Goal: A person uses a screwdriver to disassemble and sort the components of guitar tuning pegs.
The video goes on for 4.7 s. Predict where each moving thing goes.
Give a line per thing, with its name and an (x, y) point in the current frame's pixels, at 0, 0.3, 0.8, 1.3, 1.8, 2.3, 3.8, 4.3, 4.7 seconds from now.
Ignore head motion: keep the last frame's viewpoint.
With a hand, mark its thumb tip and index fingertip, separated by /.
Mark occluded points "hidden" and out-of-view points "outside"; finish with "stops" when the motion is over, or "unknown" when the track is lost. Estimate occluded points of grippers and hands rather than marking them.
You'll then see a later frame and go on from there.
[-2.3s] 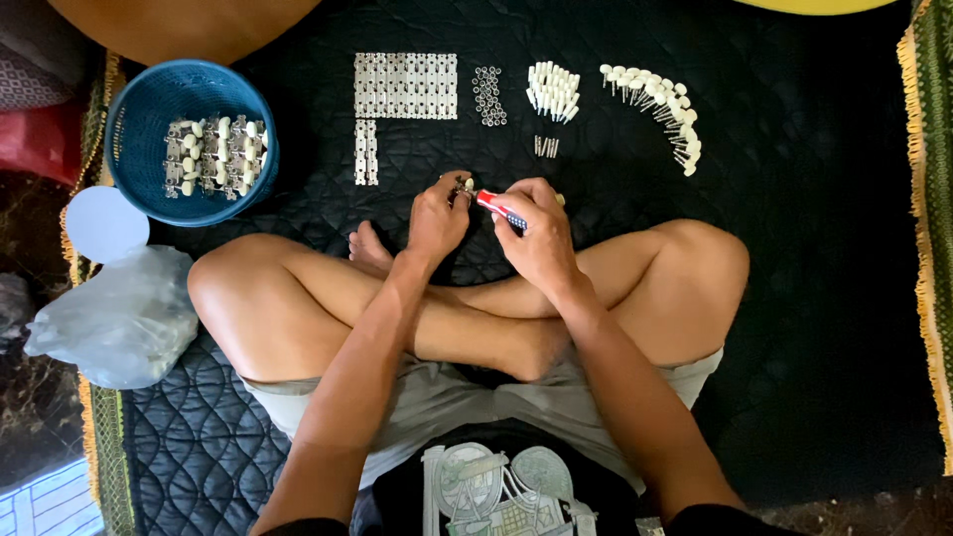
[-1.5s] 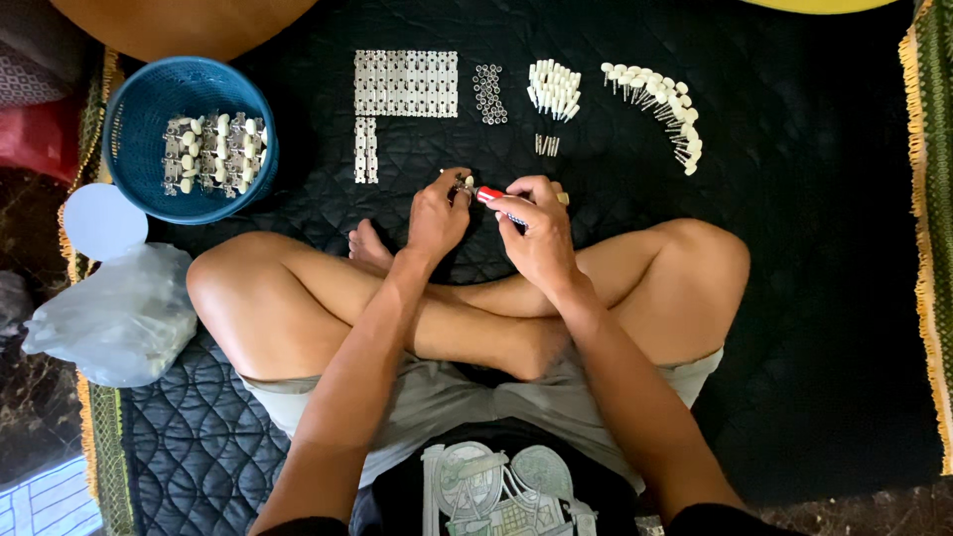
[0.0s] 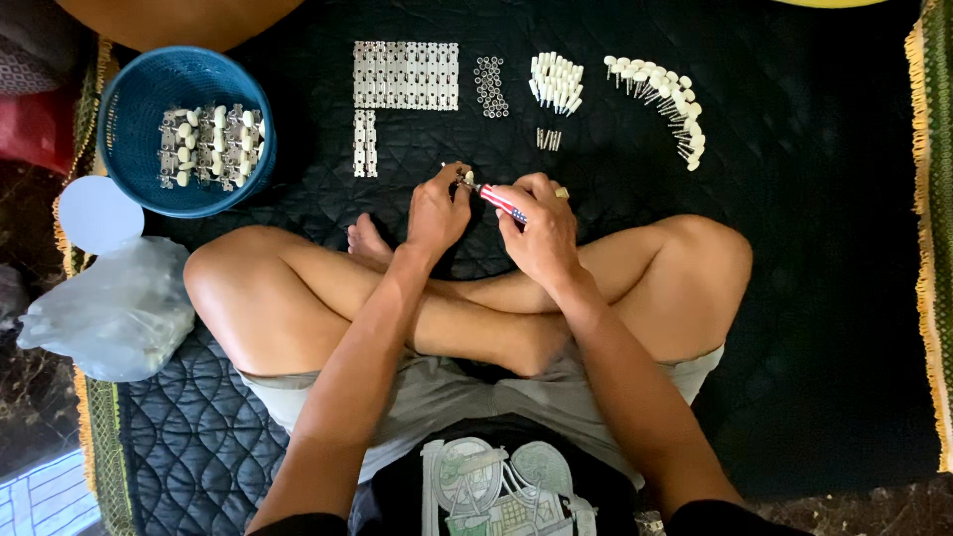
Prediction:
metal tuning peg plate assembly: (463, 183) (463, 184) (464, 184) (464, 185) (464, 186) (466, 186) (469, 191) (472, 194) (475, 204)
left hand: (465, 185)/(470, 167) (465, 186)/(469, 169) (466, 186)/(469, 172) (464, 186)/(469, 173) (466, 188)/(471, 175) (466, 190)/(471, 175) (466, 186)/(477, 172) (469, 189)/(483, 175) (470, 193)/(486, 183)
right hand: (501, 213)/(494, 192) (499, 213)/(493, 193) (498, 212)/(496, 191) (497, 220)/(496, 196) (494, 227)/(495, 203) stops

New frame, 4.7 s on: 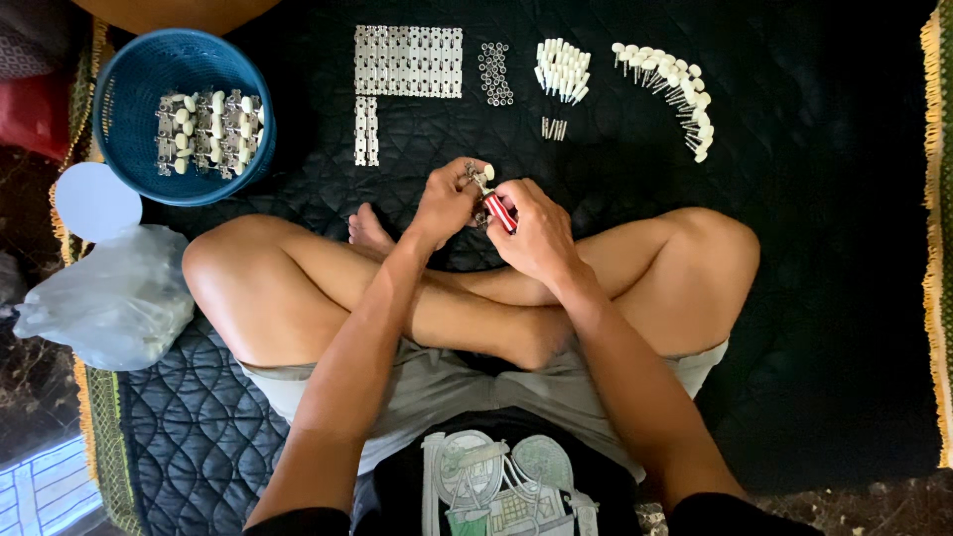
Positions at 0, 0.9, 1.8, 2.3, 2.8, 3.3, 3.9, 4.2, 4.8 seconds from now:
stars-and-stripes screwdriver: (499, 210) (497, 209) (518, 131) (507, 123) (504, 117) (502, 114) (487, 133) (487, 150) (487, 150)
metal tuning peg plate assembly: (478, 197) (475, 197) (462, 183) (466, 172) (468, 169) (467, 169) (463, 160) (451, 147) (453, 144)
white-knobbed tuning key: (487, 173) (484, 172) (461, 160) (468, 153) (473, 150) (472, 150) (467, 141) (454, 128) (457, 126)
left hand: (473, 185)/(489, 175) (474, 183)/(487, 173) (455, 166)/(461, 161) (465, 160)/(472, 155) (468, 157)/(475, 150) (466, 159)/(473, 152) (461, 150)/(468, 143) (447, 139)/(455, 131) (452, 133)/(458, 126)
right hand: (492, 222)/(497, 196) (492, 218)/(497, 192) (514, 151)/(525, 129) (507, 147)/(516, 129) (504, 146)/(514, 126) (502, 141)/(510, 122) (498, 158)/(503, 144) (494, 122)/(502, 117) (503, 101)/(503, 100)

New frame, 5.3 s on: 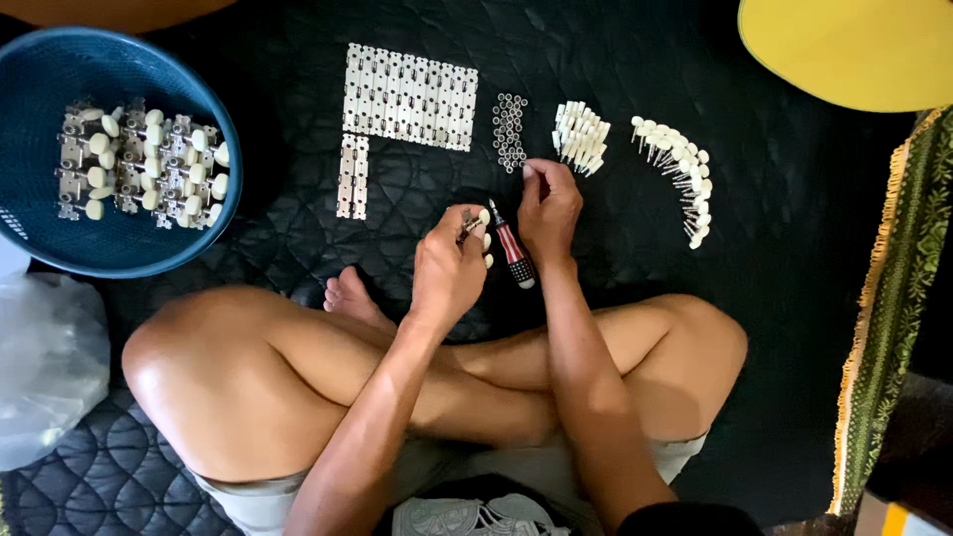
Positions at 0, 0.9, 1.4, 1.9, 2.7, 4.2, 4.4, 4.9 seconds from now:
metal tuning peg plate assembly: (475, 237) (476, 234) (477, 236) (501, 261) (521, 321) (499, 287) stops
white-knobbed tuning key: (482, 217) (485, 216) (486, 217) (510, 229) (532, 289) (511, 260) (523, 267) (562, 250)
left hand: (477, 229)/(485, 212) (477, 226)/(485, 209) (479, 227)/(486, 212) (510, 244)/(518, 224) (536, 311)/(545, 292) (511, 276)/(511, 262) stops
right hand: (530, 168)/(527, 164) (515, 175)/(508, 168) (516, 177)/(513, 167) (523, 205)/(503, 195) (527, 245)/(524, 241) (515, 271)/(515, 267) (526, 273)/(528, 275) (574, 258)/(567, 250)

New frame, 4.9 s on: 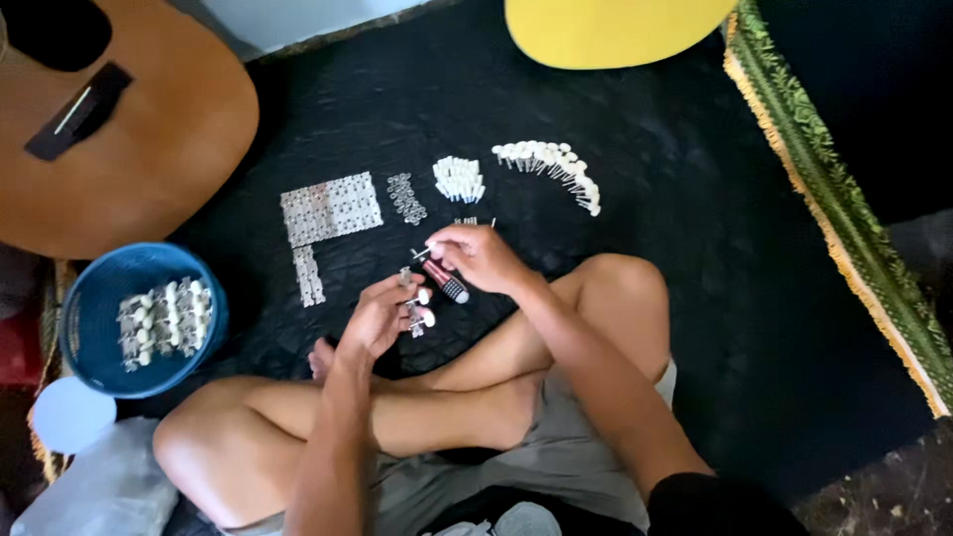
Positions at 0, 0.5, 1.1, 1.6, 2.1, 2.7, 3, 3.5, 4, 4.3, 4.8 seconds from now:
stars-and-stripes screwdriver: (442, 277) (442, 277) (442, 277) (442, 277) (442, 277) (442, 277) (442, 277) (442, 277) (442, 277) (430, 277) (421, 257)
metal tuning peg plate assembly: (414, 304) (411, 300) (413, 299) (409, 301) (411, 300) (410, 301) (409, 302) (413, 283) (405, 272) (385, 272) (362, 271)
white-knobbed tuning key: (432, 249) (436, 247) (601, 204) (593, 210) stops
small metal pin: (493, 223) (493, 223) (493, 223) (493, 223) (493, 223) (477, 224) stops
left hand: (415, 286)/(422, 278) (414, 284)/(421, 277) (418, 282)/(423, 278) (413, 283)/(419, 276) (413, 284)/(420, 277) (414, 284)/(420, 277) (412, 287)/(419, 278) (420, 294)/(411, 255) (414, 284)/(412, 258) (396, 276)/(397, 262) (377, 272)/(370, 258)
right hand: (438, 249)/(429, 246) (440, 245)/(432, 243) (604, 205)/(599, 200) (601, 212)/(600, 213) (498, 225)/(501, 215) (483, 224)/(477, 215) (483, 224)/(481, 215) (431, 275)/(418, 268) (409, 267)/(402, 258) (423, 248)/(429, 246) (428, 270)/(427, 259)

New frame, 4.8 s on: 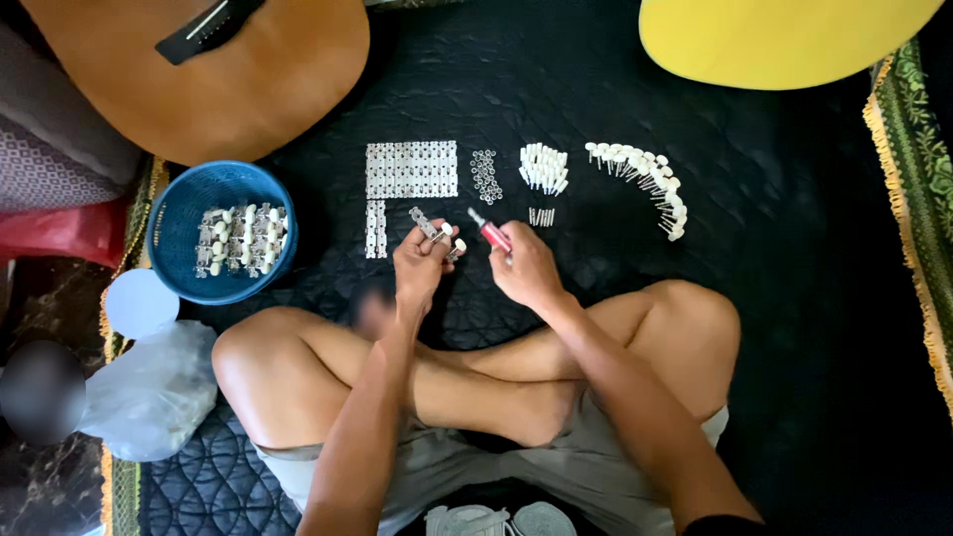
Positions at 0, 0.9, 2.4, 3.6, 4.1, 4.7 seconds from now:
stars-and-stripes screwdriver: (494, 235) (478, 262) (461, 253) (467, 280) (449, 274) (400, 210)
metal tuning peg plate assembly: (433, 235) (440, 235) (440, 237) (447, 250) (443, 241) (422, 215)
left hand: (447, 240)/(444, 224) (443, 240)/(449, 221) (446, 242)/(448, 228) (451, 253)/(459, 238) (449, 247)/(456, 233) (429, 226)/(441, 210)
right hand: (499, 250)/(501, 239) (475, 255)/(470, 261) (472, 251)/(479, 247) (471, 275)/(478, 252) (466, 277)/(475, 255) (443, 232)/(460, 234)

